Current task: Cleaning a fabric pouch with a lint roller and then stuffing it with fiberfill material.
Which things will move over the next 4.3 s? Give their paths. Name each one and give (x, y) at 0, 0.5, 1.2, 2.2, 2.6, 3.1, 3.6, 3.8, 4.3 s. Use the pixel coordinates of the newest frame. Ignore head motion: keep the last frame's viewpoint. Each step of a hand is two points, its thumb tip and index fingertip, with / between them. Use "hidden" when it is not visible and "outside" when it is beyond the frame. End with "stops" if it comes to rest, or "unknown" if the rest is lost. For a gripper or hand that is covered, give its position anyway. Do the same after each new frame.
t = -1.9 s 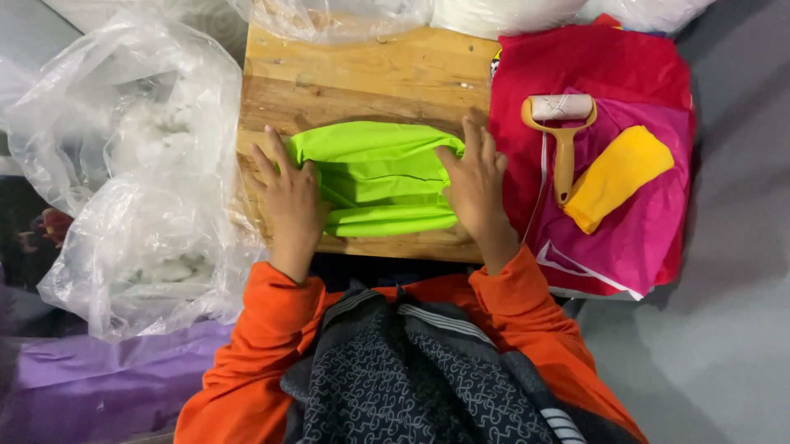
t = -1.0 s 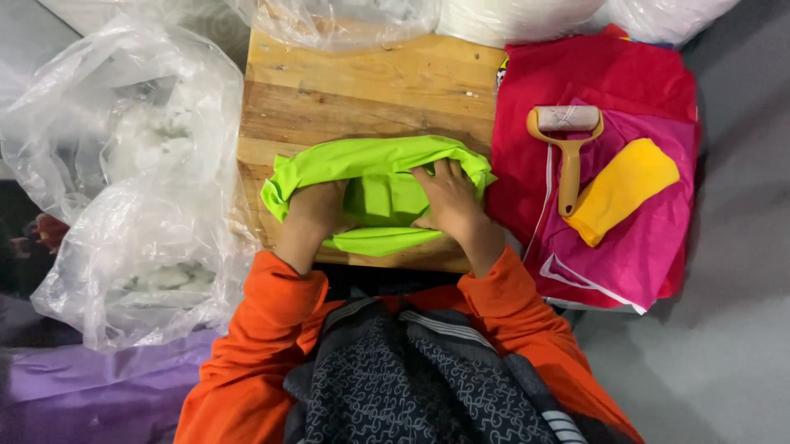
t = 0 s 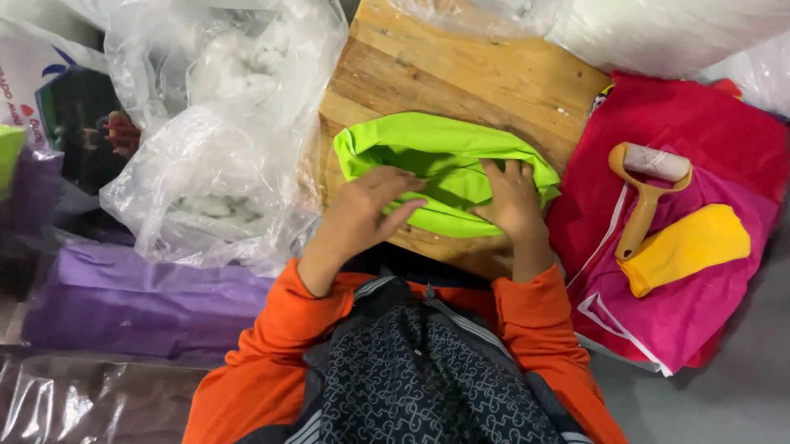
clear plastic bag of fiberfill: (207, 191) (222, 186) (211, 211) (220, 208) (191, 205) (209, 219) (221, 221) (223, 210) (223, 180)
clump of white fiberfill: hidden hidden hidden hidden hidden hidden hidden (246, 193) (251, 218)
left hand: (417, 195)/(416, 182) (248, 221)/(232, 186) (193, 229)/(165, 251) (157, 211)/(136, 209) (33, 190)/(78, 201) (69, 188)/(96, 167) (129, 213)/(127, 162) (101, 203)/(98, 149) (227, 216)/(232, 200)
right hand: (476, 208)/(487, 159) (262, 237)/(237, 238) (232, 204)/(206, 190) (258, 222)/(222, 195) (262, 232)/(250, 236) (285, 306)/(253, 258) (207, 241)/(183, 209) (230, 211)/(204, 209) (268, 229)/(235, 202)

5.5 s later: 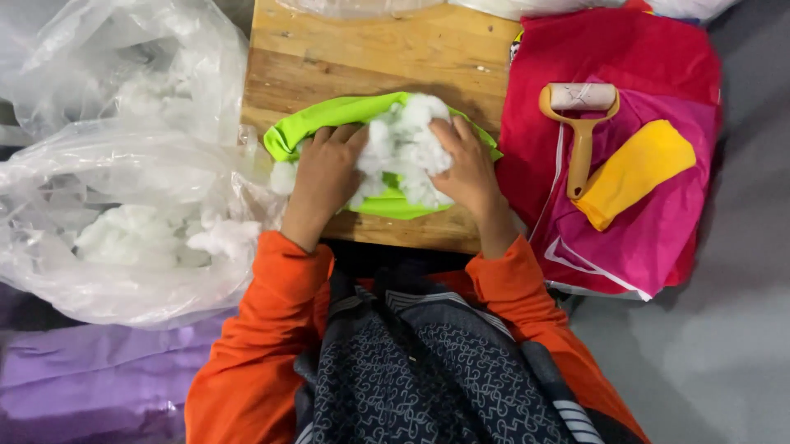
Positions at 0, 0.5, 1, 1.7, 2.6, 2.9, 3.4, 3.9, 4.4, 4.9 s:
lime green fabric pouch: (383, 154) (385, 142) (392, 143) (395, 149) (388, 146) (392, 148) (406, 151) (404, 156) (403, 163) (382, 163)
clump of white fiberfill: (393, 150) (385, 146) (390, 146) (397, 145) (393, 144) (404, 149) (401, 153) (402, 158) (409, 163) (382, 175)
left hand: (355, 163)/(367, 135) (355, 147)/(357, 136) (332, 225)/(318, 155) (364, 160)/(360, 152) (387, 160)/(370, 143) (364, 164)/(354, 156) (289, 144)/(280, 142) (276, 138)/(261, 148) (250, 149)/(274, 143) (340, 171)/(336, 166)
right hand: (427, 169)/(431, 133) (421, 146)/(423, 126) (362, 199)/(362, 152) (408, 159)/(408, 131) (412, 154)/(424, 140) (521, 131)/(518, 131) (509, 138)/(519, 138) (540, 152)/(526, 152) (534, 144)/(528, 124) (413, 186)/(408, 152)

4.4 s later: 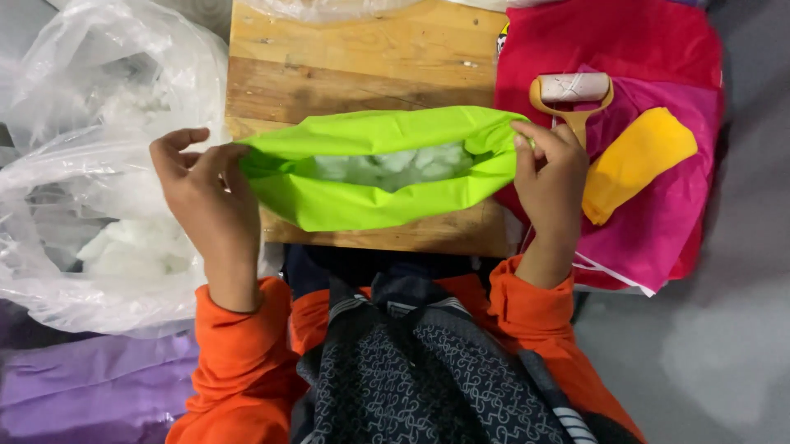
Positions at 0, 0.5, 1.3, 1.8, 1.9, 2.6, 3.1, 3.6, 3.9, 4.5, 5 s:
lime green fabric pouch: (383, 168) (368, 167) (382, 176) (385, 168) (386, 167) (391, 158) (400, 179) (397, 174) (395, 174) (399, 169) (399, 163)
clump of white fiberfill: (389, 168) (369, 179) (386, 190) (391, 182) (378, 184) (394, 162) (394, 185) (391, 179) (385, 185) (401, 178) (399, 161)
left hand: (227, 161)/(250, 153) (329, 177)/(324, 171) (334, 176)/(348, 170) (342, 193)/(351, 175) (312, 189)/(331, 189) (390, 187)/(390, 140) (364, 175)/(366, 142) (368, 161)/(366, 138) (357, 185)/(360, 151) (384, 188)/(383, 146) (361, 138)/(379, 110)
right hand: (522, 141)/(515, 121) (401, 189)/(395, 154) (430, 201)/(420, 159) (436, 180)/(433, 149) (401, 194)/(393, 167) (403, 184)/(397, 150) (435, 170)/(423, 161) (409, 186)/(397, 170) (387, 164)/(404, 150) (426, 185)/(424, 153) (398, 209)/(397, 206)

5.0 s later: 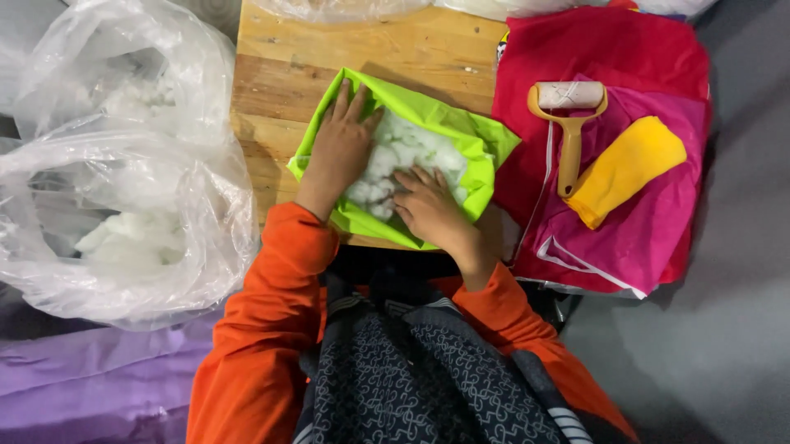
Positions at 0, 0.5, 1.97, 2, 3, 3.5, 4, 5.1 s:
lime green fabric pouch: (402, 160) (400, 168) (400, 168) (400, 168) (400, 168) (400, 168) (400, 168) (418, 157)
clear plastic bag of fiberfill: (126, 228) (126, 228) (149, 235) (147, 233) (146, 244) stops
clump of white fiberfill: (401, 160) (397, 168) (397, 168) (397, 168) (397, 168) (397, 168) (397, 168) (423, 157)
small tuft of white fiberfill: hidden hidden (96, 260) (92, 261) (408, 193) (431, 185) (428, 165) hidden
left hand: (365, 136)/(384, 110) (385, 192)/(400, 176) (132, 257)/(129, 256) (138, 255)/(132, 252) (402, 205)/(411, 163) (392, 198)/(390, 161) (379, 198)/(386, 159) (323, 182)/(301, 142)
right hand: (399, 207)/(398, 205) (415, 183)/(405, 164) (154, 244)/(145, 201) (158, 244)/(148, 202) (414, 190)/(410, 177) (440, 187)/(431, 168) (440, 196)/(439, 160) (378, 191)/(366, 171)

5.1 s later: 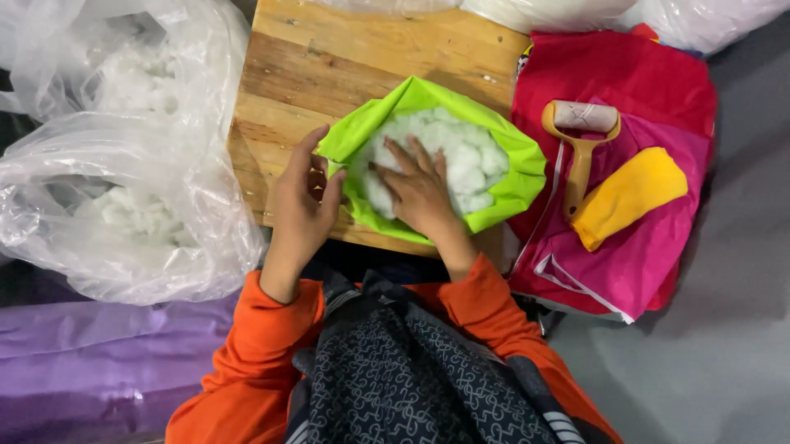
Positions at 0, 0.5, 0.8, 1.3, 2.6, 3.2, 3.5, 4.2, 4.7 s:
clump of white fiberfill: (434, 160) (409, 181) (407, 185) (421, 176) (421, 176) (421, 176) (421, 176) (421, 176) hidden
large clump of white fiberfill: hidden hidden hidden hidden (158, 244) (116, 257) (97, 246) (184, 254) (413, 197)
left hand: (334, 175)/(317, 132) (294, 154)/(292, 127) (340, 160)/(349, 153) (74, 196)/(81, 190) (123, 233)/(117, 219) (49, 290)/(40, 266) (58, 290)/(48, 263) (74, 380)/outside (433, 210)/(420, 153)
right hand: (384, 190)/(374, 168) (445, 201)/(457, 147) (432, 177)/(437, 151) (361, 227)/(358, 221) (181, 261)/(206, 217) (183, 247)/(154, 223) (161, 247)/(124, 221) (226, 229)/(227, 197) (426, 216)/(434, 188)

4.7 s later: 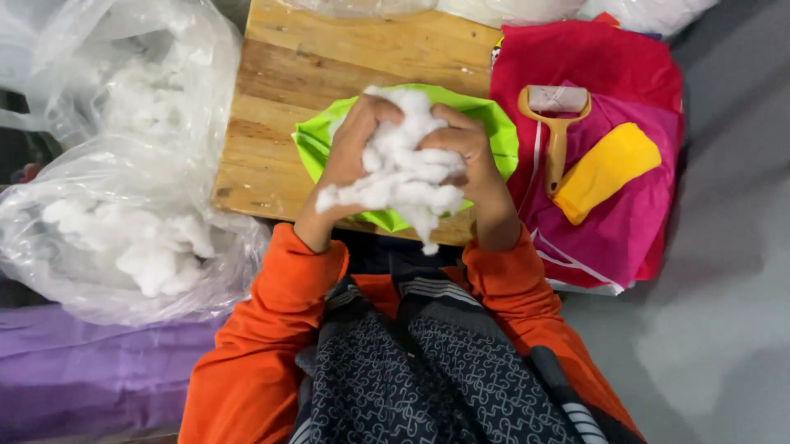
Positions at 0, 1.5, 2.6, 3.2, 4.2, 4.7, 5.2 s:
lime green fabric pouch: (405, 155) (405, 155) (405, 155) (405, 155) (405, 155) (405, 155) (405, 130)
large clump of white fiberfill: (397, 163) (407, 159) (406, 143) (409, 148) (410, 146) (411, 120) (416, 137)
left hand: (416, 172)/(400, 122) (375, 162)/(385, 140) (384, 143)/(378, 147) (351, 144)/(345, 127) (388, 170)/(400, 135) (379, 160)/(386, 93) (343, 151)/(333, 138)
right hand: (410, 179)/(417, 157) (430, 155)/(423, 136) (492, 121)/(484, 123) (481, 135)/(484, 108) (412, 166)/(422, 150) (446, 141)/(448, 125) (368, 161)/(347, 138)

